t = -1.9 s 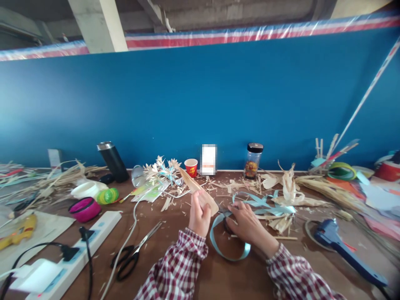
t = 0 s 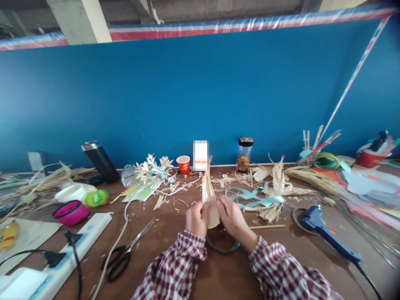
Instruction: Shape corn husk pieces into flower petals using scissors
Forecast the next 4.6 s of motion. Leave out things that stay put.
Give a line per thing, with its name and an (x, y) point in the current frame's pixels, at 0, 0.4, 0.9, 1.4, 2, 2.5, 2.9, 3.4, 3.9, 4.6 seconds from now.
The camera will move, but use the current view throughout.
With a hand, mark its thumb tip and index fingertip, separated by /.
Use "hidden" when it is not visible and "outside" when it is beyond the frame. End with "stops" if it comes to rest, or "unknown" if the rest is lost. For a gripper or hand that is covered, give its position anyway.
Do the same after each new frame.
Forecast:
large corn husk: (210, 203) (216, 207) (215, 220) (216, 222) (215, 216) (217, 209) (219, 211) (219, 210) (241, 193) (235, 195)
left hand: (209, 202)/(207, 216) (209, 202)/(212, 208) (212, 203)/(210, 213) (209, 203)/(212, 201) (206, 200)/(209, 207) (213, 205)/(213, 210) (213, 208)/(213, 211) (213, 208)/(212, 213) (178, 186)/(179, 189) (186, 179)/(187, 179)
right hand: (217, 200)/(217, 206) (222, 195)/(222, 202) (215, 201)/(215, 206) (221, 197)/(221, 207) (218, 199)/(220, 206) (219, 201)/(220, 203) (215, 205)/(215, 206) (214, 206)/(214, 206) (238, 185)/(239, 188) (232, 189)/(232, 192)

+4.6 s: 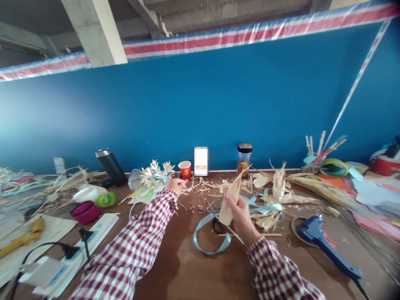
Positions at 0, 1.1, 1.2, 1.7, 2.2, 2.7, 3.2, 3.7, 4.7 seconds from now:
large corn husk: (230, 202) (221, 207) stops
small corn husk strip: hidden (160, 204) (160, 204) (160, 204) (157, 205) (207, 210) (212, 213) stops
right hand: (227, 196)/(228, 198) (216, 204)/(219, 206) (216, 204)/(218, 206) (216, 204)/(218, 207) (215, 204)/(218, 206) (216, 202)/(218, 204) stops

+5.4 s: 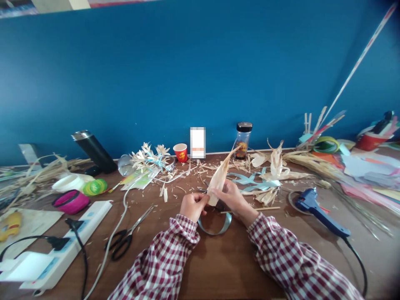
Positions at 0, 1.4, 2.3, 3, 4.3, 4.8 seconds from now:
large corn husk: (217, 182) (217, 189) (197, 177) (192, 174) (193, 178) (203, 186)
small black-handled scissors: (220, 206) hidden (217, 201) (223, 170) (222, 201) (221, 205)
small corn husk strip: (210, 195) (207, 199) (193, 188) (189, 186) (185, 185) (194, 192)
left hand: (209, 195)/(210, 201) (209, 195)/(208, 197) (193, 185)/(192, 187) (190, 182)/(189, 184) (186, 184)/(186, 186) (195, 191)/(195, 193)
right hand: (211, 189)/(213, 186) (209, 192)/(209, 193) (221, 200)/(219, 199) (224, 175)/(222, 176) (219, 210)/(214, 200) (216, 211)/(212, 207)

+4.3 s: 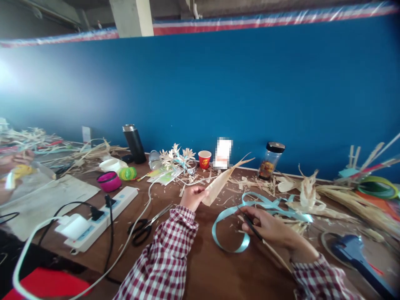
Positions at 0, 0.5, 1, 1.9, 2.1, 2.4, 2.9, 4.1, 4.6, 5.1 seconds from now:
large corn husk: (216, 187) (224, 197) (226, 198) (225, 195) (225, 195) (225, 196) (217, 204) (222, 211) (221, 206) (221, 200)
small black-handled scissors: (246, 218) (244, 222) (240, 219) (238, 216) (238, 216) (238, 215) (240, 217) (240, 217) (247, 206) (246, 204)
small corn husk strip: (207, 192) (214, 201) (216, 203) (215, 200) (215, 200) (215, 201) (215, 200) (220, 206) (219, 201) (218, 196)
left hand: (209, 191)/(208, 193) (216, 200)/(215, 202) (217, 202)/(216, 202) (217, 201)/(215, 202) (217, 201)/(215, 202) (218, 201)/(216, 202) (218, 200)/(216, 201) (224, 207)/(220, 207) (222, 201)/(219, 202) (221, 196)/(218, 195)
right hand: (242, 226)/(235, 215) (238, 226)/(231, 222) (237, 226)/(231, 224) (237, 224)/(232, 224) (237, 225)/(232, 224) (237, 224)/(232, 224) (237, 224)/(234, 225) (238, 224)/(235, 227) (245, 211)/(248, 204) (249, 211)/(250, 201)

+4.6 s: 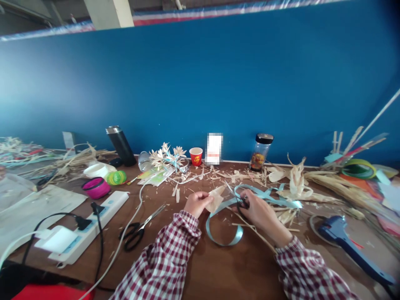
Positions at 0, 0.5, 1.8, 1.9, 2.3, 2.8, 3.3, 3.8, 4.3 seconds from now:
large corn husk: (214, 202) (213, 196) (215, 192) (215, 192) (229, 204) (231, 205) (227, 208) (225, 201) (222, 204)
small corn husk strip: (211, 197) (209, 192) (210, 190) (210, 190) (223, 200) (192, 190) (193, 193) stops
left hand: (215, 197)/(212, 198) (212, 192)/(210, 191) (214, 192)/(210, 189) (214, 192)/(210, 189) (225, 201)/(223, 203) (193, 188)/(195, 184) (228, 203)/(224, 203) (221, 198)/(218, 200) (224, 204)/(222, 196)
right hand: (237, 205)/(241, 197) (241, 204)/(242, 194) (246, 204)/(244, 205) (243, 202)/(241, 204) (225, 203)/(226, 203) (229, 197)/(228, 201) (226, 200)/(227, 200) (228, 199)/(234, 201) (228, 200)/(225, 204)

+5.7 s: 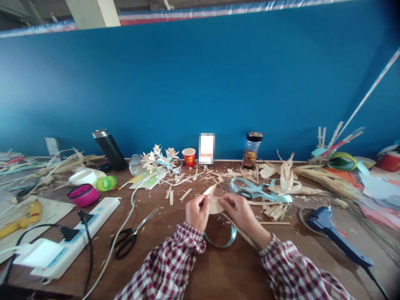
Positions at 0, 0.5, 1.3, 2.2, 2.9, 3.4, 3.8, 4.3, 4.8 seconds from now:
large corn husk: (215, 205) (222, 197) (218, 201) (218, 195) stops
left hand: (211, 196)/(212, 205) (214, 205)/(212, 186) (217, 200)/(218, 201) (214, 198)/(211, 200) stops
right hand: (220, 199)/(221, 207) (231, 193)/(232, 200) (220, 199)/(219, 202) (221, 197)/(223, 199) (222, 196)/(226, 199) (223, 196)/(226, 199) (223, 196)/(229, 194) stops

